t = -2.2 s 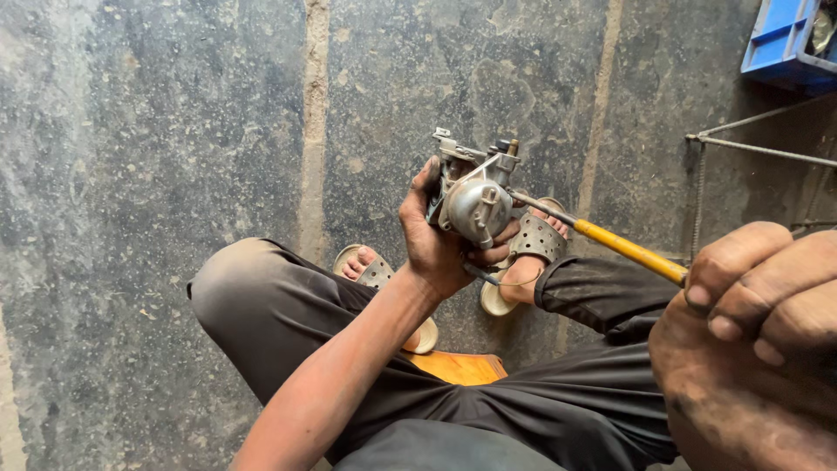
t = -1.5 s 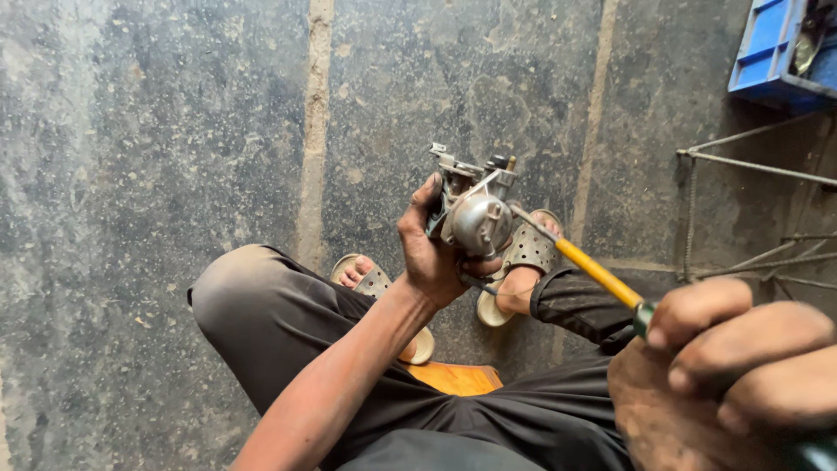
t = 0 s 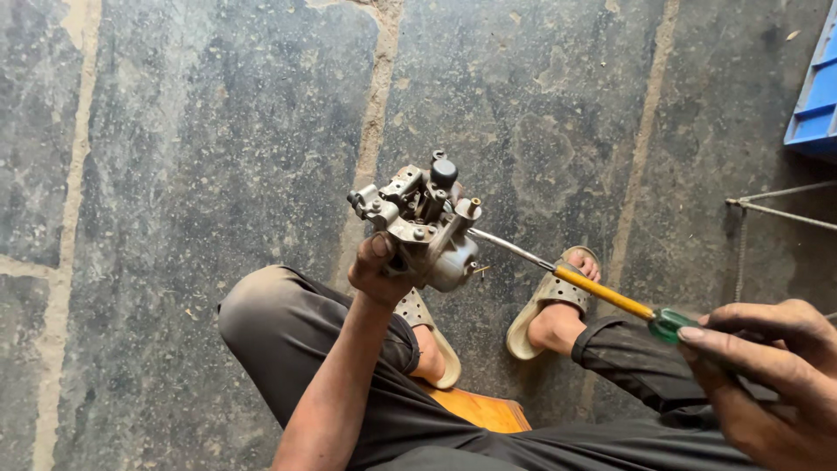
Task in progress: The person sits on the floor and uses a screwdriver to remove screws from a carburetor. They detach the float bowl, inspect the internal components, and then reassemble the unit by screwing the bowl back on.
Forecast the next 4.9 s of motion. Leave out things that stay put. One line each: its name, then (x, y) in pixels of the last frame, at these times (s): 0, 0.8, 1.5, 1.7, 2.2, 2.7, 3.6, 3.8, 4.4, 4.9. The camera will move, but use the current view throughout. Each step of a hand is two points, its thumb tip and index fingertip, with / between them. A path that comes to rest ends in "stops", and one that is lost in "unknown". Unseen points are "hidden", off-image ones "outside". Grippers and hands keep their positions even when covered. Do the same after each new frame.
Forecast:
metal carburetor body: (412, 216) (420, 218) (430, 219) (436, 215) (436, 209) (439, 212) (449, 222) (446, 236) (458, 200) (477, 229)
metal float bowl: (449, 259) (455, 256) (464, 253) (468, 249) (466, 240) (466, 244) (456, 259) (438, 279) (458, 220) (479, 248)
yellow and green screwdriver: (615, 298) (601, 308) (601, 300) (603, 294) (599, 288) (592, 293) (601, 253) (534, 233) (511, 256) (511, 256)
left hand: (405, 255)/(397, 234) (391, 234)/(417, 228) (400, 229)/(429, 216) (422, 230)/(433, 222) (410, 211)/(441, 203) (408, 210)/(445, 197) (406, 209)/(475, 205) (401, 210)/(484, 228) (420, 175)/(489, 199) (453, 198)/(503, 243)
right hand: (673, 357)/(688, 320) (633, 355)/(661, 293) (644, 338)/(693, 263) (659, 321)/(675, 264) (644, 325)/(676, 243) (621, 334)/(637, 263) (616, 279)/(603, 260) (536, 238)/(539, 239) (529, 218)/(542, 205) (511, 266)/(514, 250)

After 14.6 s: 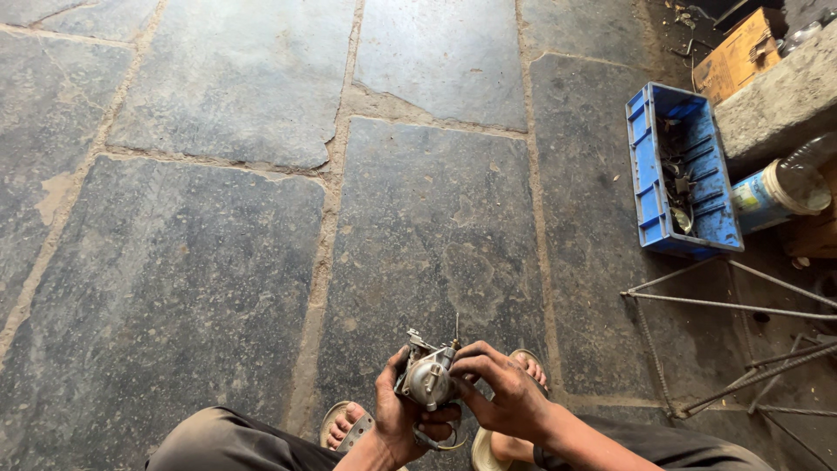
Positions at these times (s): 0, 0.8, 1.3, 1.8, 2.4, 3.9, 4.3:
metal carburetor body: (428, 366) (428, 367) (429, 390) (429, 384) (428, 389) (423, 375) (423, 382)
metal float bowl: (428, 383) (430, 384) (433, 408) (435, 403) (433, 408) (433, 389) (467, 357)
left hand: (401, 347)/(449, 375) (402, 345)/(450, 373) (402, 367)/(452, 389) (402, 364)/(448, 388) (400, 368)/(450, 388) (390, 357)/(452, 371) (388, 357)/(451, 379)
right hand: (455, 386)/(454, 369) (456, 387)/(456, 370) (464, 415)/(468, 397) (459, 403)/(455, 375) (465, 403)/(470, 379) (460, 374)/(454, 359) (482, 366)/(467, 347)

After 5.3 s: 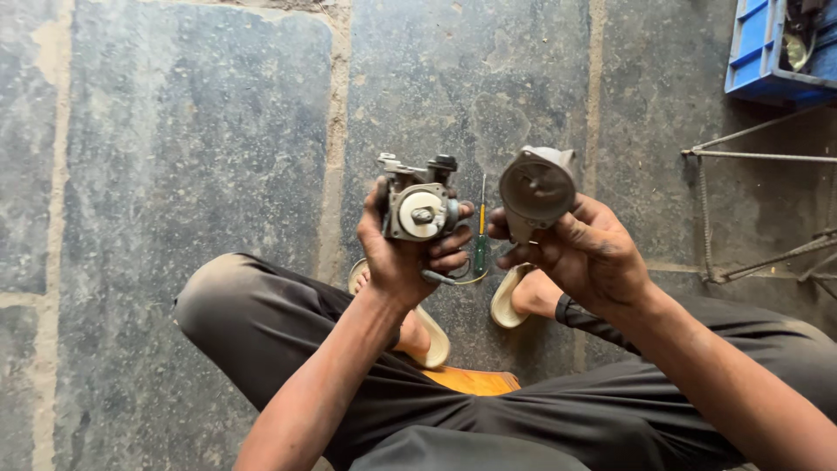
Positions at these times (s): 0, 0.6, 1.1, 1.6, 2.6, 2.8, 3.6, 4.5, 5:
metal carburetor body: (420, 203) (362, 251) (359, 256) (365, 258) (339, 261) (342, 257) (343, 255) (355, 254) (357, 255)
metal float bowl: (536, 191) (449, 303) (425, 295) (419, 290) (391, 283) (393, 279) (435, 287) (444, 361) (443, 355)
small metal screw: hidden hidden hidden (434, 287) (450, 224) stops
left hand: (375, 179)/(451, 196) (320, 244)/(387, 227) (331, 273)/(383, 237) (337, 274)/(391, 242) (320, 269)/(357, 243) (320, 267)/(358, 239) (314, 269)/(352, 235) (318, 264)/(368, 235) (320, 263)/(372, 235)
right hand: (566, 216)/(525, 195) (483, 294)/(457, 306) (467, 316)/(473, 301) (455, 304)/(457, 289) (493, 224)/(496, 220) (494, 196)/(495, 198) (442, 298)/(439, 269) (447, 387)/(439, 331) (449, 360)/(439, 325)

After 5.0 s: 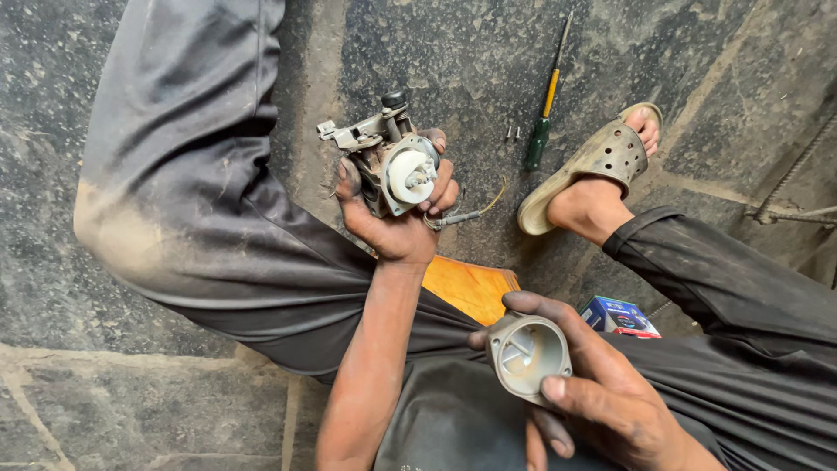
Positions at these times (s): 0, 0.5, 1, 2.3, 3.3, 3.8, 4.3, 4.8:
metal carburetor body: (394, 162) (397, 164) (410, 165) (458, 174) (471, 164) (478, 163) (484, 170) (483, 162)
metal float bowl: (528, 357) (545, 353) (555, 354) (589, 253) (549, 232) (559, 220) (567, 221) (560, 218)
left hand: (334, 165)/(421, 133) (337, 165)/(419, 135) (347, 161)/(441, 140) (417, 179)/(469, 153) (438, 173)/(489, 144) (455, 183)/(488, 140) (460, 194)/(483, 133) (456, 176)/(496, 150)
right hand: (553, 382)/(511, 300) (545, 355)/(517, 312) (582, 332)/(522, 313) (636, 275)/(622, 205) (578, 226)/(569, 199) (613, 181)/(563, 198) (623, 173)/(558, 199) (628, 171)/(555, 201)

